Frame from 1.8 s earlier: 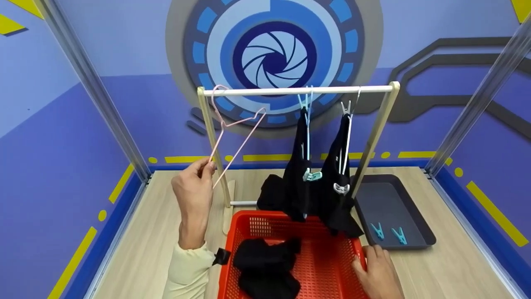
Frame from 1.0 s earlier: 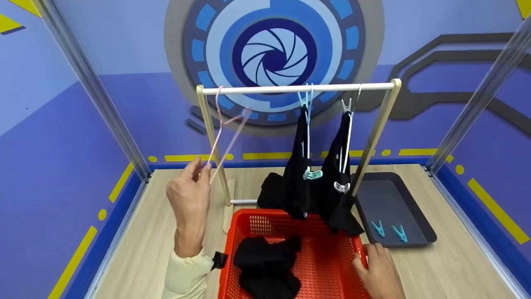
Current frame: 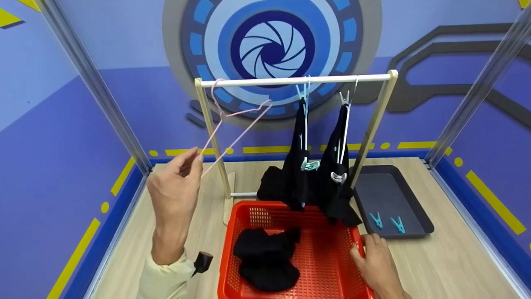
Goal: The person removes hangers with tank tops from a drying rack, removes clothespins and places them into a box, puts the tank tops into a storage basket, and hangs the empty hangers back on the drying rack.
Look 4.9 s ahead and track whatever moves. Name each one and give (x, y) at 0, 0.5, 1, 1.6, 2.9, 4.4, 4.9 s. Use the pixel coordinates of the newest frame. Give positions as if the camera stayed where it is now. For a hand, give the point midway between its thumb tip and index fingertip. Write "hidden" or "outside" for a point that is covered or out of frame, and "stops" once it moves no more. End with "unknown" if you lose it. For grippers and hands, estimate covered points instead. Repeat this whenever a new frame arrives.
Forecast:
light blue hanger: (306, 125) (306, 125) (306, 125) (306, 125) (300, 126) (285, 116) (273, 109)
black tank top: (293, 172) (293, 172) (293, 172) (293, 172) (299, 169) (284, 160) (273, 160)
mint green clothespin: (301, 92) (301, 92) (301, 92) (301, 92) (311, 91) (314, 83) (308, 74)
mint green clothespin: (310, 165) (310, 165) (310, 165) (310, 165) (284, 160) (247, 138) (230, 138)
left hand: (203, 155) (192, 138) (218, 159) (260, 176) (288, 180) (256, 157) (241, 156)

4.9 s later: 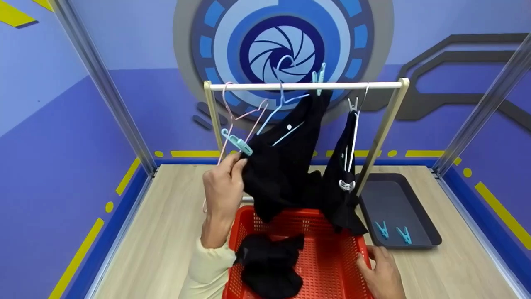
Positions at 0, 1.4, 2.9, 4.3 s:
light blue hanger: (282, 115) (265, 177) (249, 229) (288, 252)
black tank top: (280, 166) (278, 197) (271, 209) (283, 216)
mint green clothespin: (319, 80) (313, 148) (315, 217) (352, 243)
mint green clothespin: (238, 143) (208, 201) (187, 235) (219, 242)
left hand: (248, 161) (217, 216) (195, 244) (222, 252)

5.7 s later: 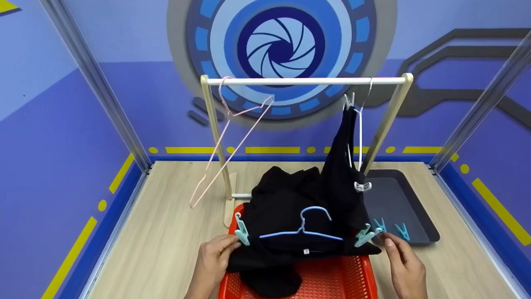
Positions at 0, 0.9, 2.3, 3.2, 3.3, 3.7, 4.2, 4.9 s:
mint green clothespin: (366, 237) (367, 236) (372, 236) (392, 221) (395, 219) (399, 212) (389, 201) (377, 195)
right hand: (387, 236) (368, 229) (375, 236) (391, 221) (393, 218) (395, 213) (388, 205) (376, 199)

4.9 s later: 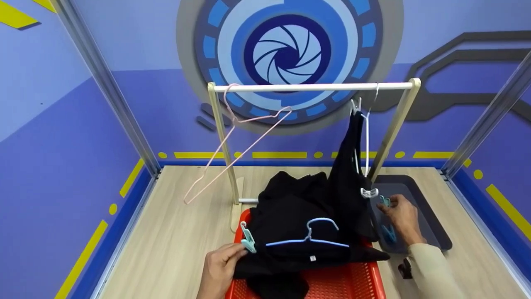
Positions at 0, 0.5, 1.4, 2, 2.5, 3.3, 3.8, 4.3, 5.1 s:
mint green clothespin: (385, 201) (381, 205) (378, 209) (380, 212) (383, 215) stops
right hand: (385, 206) (385, 211) (385, 215) (387, 210) (393, 198) (406, 219) (357, 240) (314, 254) (262, 248)

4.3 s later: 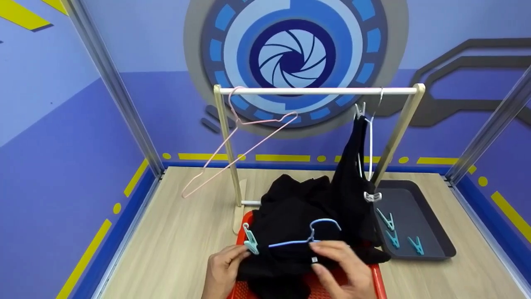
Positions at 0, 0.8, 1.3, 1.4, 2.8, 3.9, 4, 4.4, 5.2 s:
mint green clothespin: (251, 241) (251, 241) (250, 238) (251, 238) (251, 237) (255, 236) (256, 236) (263, 240) (298, 252)
right hand: (317, 256) (264, 250) (255, 239) (253, 239) (250, 242) (254, 241) (255, 241) (262, 245) (296, 257)

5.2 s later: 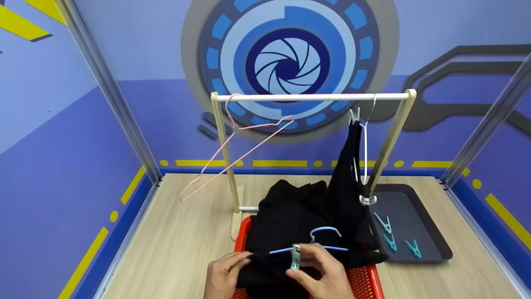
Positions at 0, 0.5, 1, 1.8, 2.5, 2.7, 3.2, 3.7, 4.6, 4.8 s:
mint green clothespin: (295, 257) (325, 260) (356, 253) (399, 236) (407, 219) stops
right hand: (294, 262) (323, 264) (355, 258) (396, 238) (405, 220) (407, 218) (407, 219) (405, 220) (410, 223) (410, 223)

